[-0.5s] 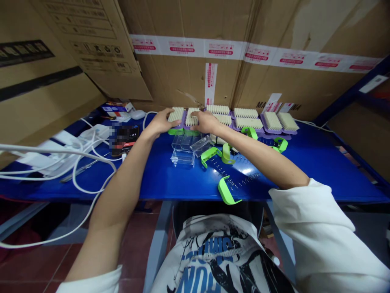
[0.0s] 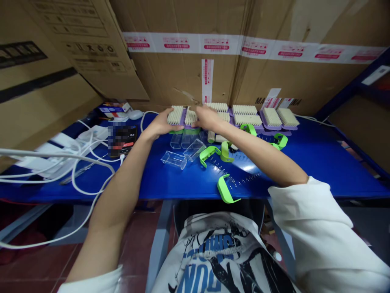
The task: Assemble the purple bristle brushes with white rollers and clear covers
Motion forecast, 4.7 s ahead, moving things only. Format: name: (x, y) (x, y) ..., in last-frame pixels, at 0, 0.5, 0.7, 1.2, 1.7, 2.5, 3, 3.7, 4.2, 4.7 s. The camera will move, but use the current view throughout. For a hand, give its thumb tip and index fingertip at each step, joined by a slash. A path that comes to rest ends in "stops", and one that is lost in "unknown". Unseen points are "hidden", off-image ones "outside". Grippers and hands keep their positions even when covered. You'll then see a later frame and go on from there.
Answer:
purple bristle brush: (222, 117) (214, 119) (213, 119) (216, 113) (235, 63) (204, 105) (190, 111) (213, 121) (219, 127) (220, 133)
green clip with spring: (225, 189) (225, 189) (225, 189) (225, 189) (225, 189) (225, 189) (339, 45) (285, 92) (256, 115) (240, 132)
left hand: (183, 128)/(175, 108) (186, 126)/(177, 108) (186, 127)/(177, 109) (193, 127)/(181, 107) (195, 123)/(183, 103) (201, 121)/(193, 102) (184, 101)/(187, 101) (219, 138)/(213, 106) (224, 146)/(223, 114) (222, 147)/(229, 121)
right hand: (195, 123)/(192, 109) (215, 128)/(210, 104) (215, 127)/(211, 108) (216, 116)/(214, 99) (239, 64)/(239, 43) (230, 202)/(217, 191) (358, 59)/(370, 10) (294, 100)/(296, 67) (248, 136)/(250, 107) (228, 149)/(232, 118)

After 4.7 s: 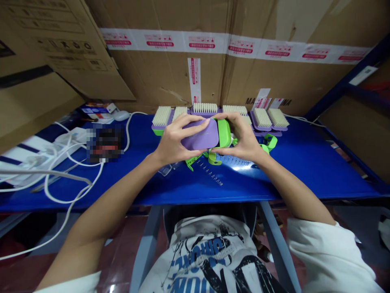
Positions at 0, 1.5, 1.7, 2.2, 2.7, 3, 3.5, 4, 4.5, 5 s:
purple bristle brush: (201, 135) (205, 141) (208, 143) (192, 122) (196, 115) (186, 104) (191, 112) (195, 115) (225, 128) (238, 149)
green clip with spring: (224, 133) (227, 140) (227, 148) (176, 102) (175, 127) (166, 120) (170, 125) hidden hidden hidden
white roller: (226, 144) (226, 144) (226, 144) (226, 144) (226, 144) (226, 144) (229, 134) (233, 118) (261, 110) (262, 119)
left hand: (207, 150)/(212, 123) (211, 155)/(217, 133) (215, 162)/(220, 135) (190, 119)/(178, 86) (193, 133)/(190, 109) (184, 124)/(181, 99) (188, 132)/(187, 102) (201, 137)/(180, 104) (217, 162)/(208, 119) (238, 176)/(234, 123)
right hand: (211, 152)/(215, 119) (207, 160)/(209, 125) (205, 170)/(207, 117) (208, 162)/(221, 100) (223, 126)/(228, 97) (233, 139)/(223, 140) (228, 138)/(217, 137) (233, 119)/(230, 106) (246, 115)/(242, 102) (247, 127)/(235, 118)

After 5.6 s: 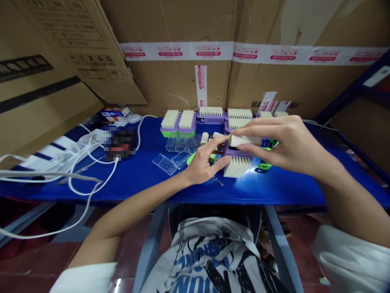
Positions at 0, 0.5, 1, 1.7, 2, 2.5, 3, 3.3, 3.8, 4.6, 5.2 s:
purple bristle brush: (238, 160) (240, 163) (245, 164) (245, 164) (242, 163) (242, 167) (233, 164) (227, 166) (231, 167) (235, 162) (238, 164)
white roller: (246, 141) (248, 143) (254, 145) (252, 144) (250, 142) (248, 147) (236, 145) (231, 148) (237, 149) (241, 144) (243, 144)
clear plastic cover: (165, 164) (165, 164) (165, 164) (165, 164) (165, 164) (165, 164) (165, 164) (165, 164) (165, 164) (165, 164) (150, 164)
left hand: (230, 162)/(233, 139) (233, 151)/(236, 142) (234, 149)/(241, 143) (234, 146)/(241, 149) (232, 144)/(241, 143) (232, 149)/(241, 141) (235, 152)/(240, 139) (244, 153)/(251, 146) (243, 153)/(252, 146) (183, 145)/(183, 142) (155, 159)/(147, 155)
right hand: (240, 143)/(230, 138) (243, 147)/(233, 143) (246, 149)/(238, 144) (244, 153)/(236, 138) (241, 150)/(235, 137) (240, 152)/(234, 142) (235, 161)/(249, 142) (232, 159)/(243, 149) (233, 160)/(250, 138) (241, 160)/(246, 141) (244, 159)/(248, 142)

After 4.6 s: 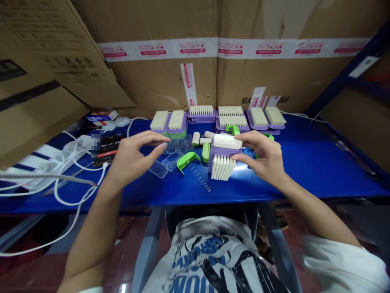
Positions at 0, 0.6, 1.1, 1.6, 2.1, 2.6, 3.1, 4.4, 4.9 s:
purple bristle brush: (223, 161) (221, 167) (219, 167) (230, 167) (223, 164) (234, 159) (253, 162) hidden (194, 111)
purple bristle brush: (201, 113) (201, 113) (201, 113) (201, 113) (201, 113) (204, 112) (206, 113) (135, 108) (137, 108)
green clip with spring: hidden hidden hidden hidden hidden (226, 139) (245, 142) hidden (189, 120)
white roller: (227, 142) (230, 143) (228, 142) (229, 142) (224, 145) (246, 142) (267, 154) hidden hidden
clear plastic cover: (158, 168) (137, 168) (209, 103) (232, 143) (225, 145) (246, 141) (267, 153) hidden hidden
left hand: (170, 147)/(170, 143) (142, 163)/(135, 159) (209, 102)/(215, 90) (225, 148)/(243, 117) (216, 161)/(228, 135) (199, 120)/(203, 104) (202, 125)/(201, 106) (133, 100)/(139, 105) (136, 100)/(139, 104)
right hand: (228, 159)/(232, 139) (232, 157)/(235, 139) (231, 158)/(242, 125) (230, 159)/(232, 131) (233, 160)/(228, 135) (249, 165)/(256, 130) (261, 179)/(246, 135) unknown

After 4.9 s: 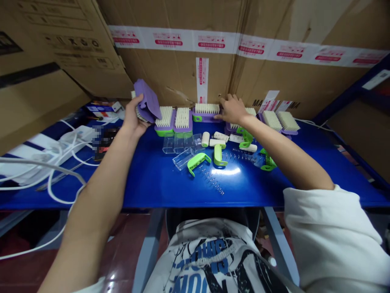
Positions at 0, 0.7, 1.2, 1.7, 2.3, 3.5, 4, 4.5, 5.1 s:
purple bristle brush: (146, 101) (199, 110) (197, 109) (188, 107) (210, 122) (221, 128) (190, 98) (187, 99) (193, 113)
green clip with spring: (218, 155) (220, 159) (315, 89) (273, 111) (245, 131) (239, 145) (197, 130) hidden hidden
green clip with spring: (198, 160) (198, 160) (198, 160) (198, 160) (198, 160) (198, 160) (196, 162) (215, 157) (226, 157)
left hand: (146, 92)/(147, 97) (205, 127)/(194, 96) (202, 121)/(194, 103) (190, 109)/(187, 107) (215, 131)/(204, 107) (227, 143)/(208, 116) (202, 120)/(176, 88) (197, 120)/(175, 94) (198, 127)/(190, 108)
right hand: (212, 118)/(220, 104) (224, 166)/(214, 153) (320, 99)/(319, 75) (269, 115)/(268, 104) (236, 140)/(243, 119) (228, 153)/(239, 107) (207, 189)/(193, 170) (217, 168)/(219, 168) (213, 140)/(212, 142)

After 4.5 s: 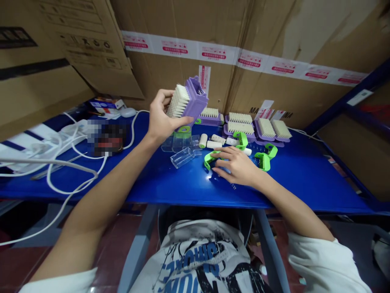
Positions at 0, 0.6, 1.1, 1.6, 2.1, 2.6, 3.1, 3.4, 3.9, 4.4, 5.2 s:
purple bristle brush: (188, 101) (193, 115) (192, 113) (213, 145) (204, 139) (195, 166) (206, 152) (206, 154) (199, 166) stops
green clip with spring: (210, 157) (220, 156) (220, 156) (220, 156) (220, 156) hidden hidden hidden hidden hidden hidden
white roller: (214, 145) (215, 139) (215, 134) (237, 109) (233, 112) (204, 144) (218, 138) (217, 136) (205, 144) (205, 144) (200, 145)
left hand: (195, 121)/(177, 96) (196, 128)/(190, 110) (199, 131)/(183, 97) (217, 159)/(218, 122) (207, 154)/(212, 122) (195, 177)/(199, 146) (207, 162)/(209, 132) (218, 166)/(205, 133) (187, 150)/(188, 145) (191, 143)/(195, 139) (191, 154)/(191, 142)
right hand: (212, 168)/(214, 169) (210, 142)/(209, 143) (218, 135)/(211, 127) (236, 102)/(227, 101) (231, 132)/(227, 106) (211, 163)/(198, 133) (228, 154)/(211, 131) (222, 156)/(206, 131) (205, 157)/(192, 141) (205, 156)/(191, 142) (197, 150)/(185, 141)

